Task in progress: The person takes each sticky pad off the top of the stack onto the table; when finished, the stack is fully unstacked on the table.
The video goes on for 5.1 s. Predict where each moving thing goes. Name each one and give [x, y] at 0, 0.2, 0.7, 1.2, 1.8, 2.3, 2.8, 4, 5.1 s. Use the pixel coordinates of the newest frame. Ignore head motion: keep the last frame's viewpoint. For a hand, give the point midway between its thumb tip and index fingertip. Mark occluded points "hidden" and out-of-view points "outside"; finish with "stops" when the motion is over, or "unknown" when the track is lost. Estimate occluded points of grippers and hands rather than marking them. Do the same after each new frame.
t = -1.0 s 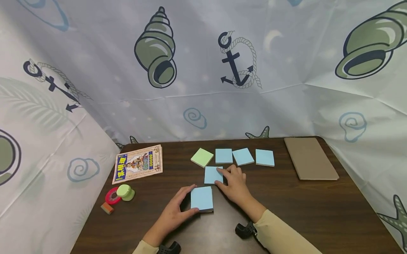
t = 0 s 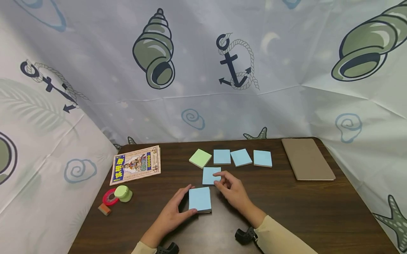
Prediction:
light blue sticky pad: [200, 199] [200, 199] [199, 199] [200, 199] [203, 195] [207, 194] [220, 188] [234, 177] [234, 177]
right hand: [209, 179] [204, 187] [197, 199] [197, 198] [200, 194] [207, 188] [217, 179] [229, 171] [231, 168]

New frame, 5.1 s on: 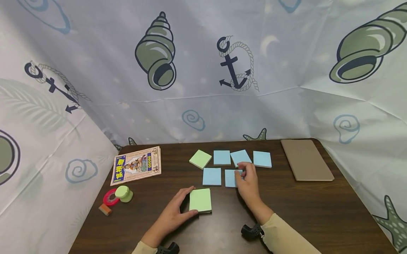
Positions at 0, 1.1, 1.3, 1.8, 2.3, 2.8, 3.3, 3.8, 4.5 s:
light green sticky pad: [200, 200] [200, 200] [200, 199] [200, 200] [200, 199] [204, 196] [209, 195] [235, 188] [258, 176]
right hand: [231, 168] [202, 192] [201, 196] [200, 198] [200, 198] [203, 195] [209, 190] [235, 181] [257, 170]

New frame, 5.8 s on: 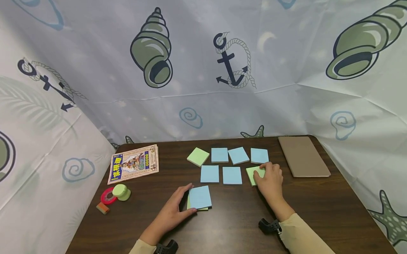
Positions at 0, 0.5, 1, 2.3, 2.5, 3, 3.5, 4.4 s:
light blue sticky pad: [200, 197] [200, 197] [200, 197] [200, 197] [200, 197] [200, 198] [212, 196] [225, 199]
right hand: [252, 170] [258, 165] [244, 167] [202, 193] [202, 192] [202, 194] [211, 189] [220, 188]

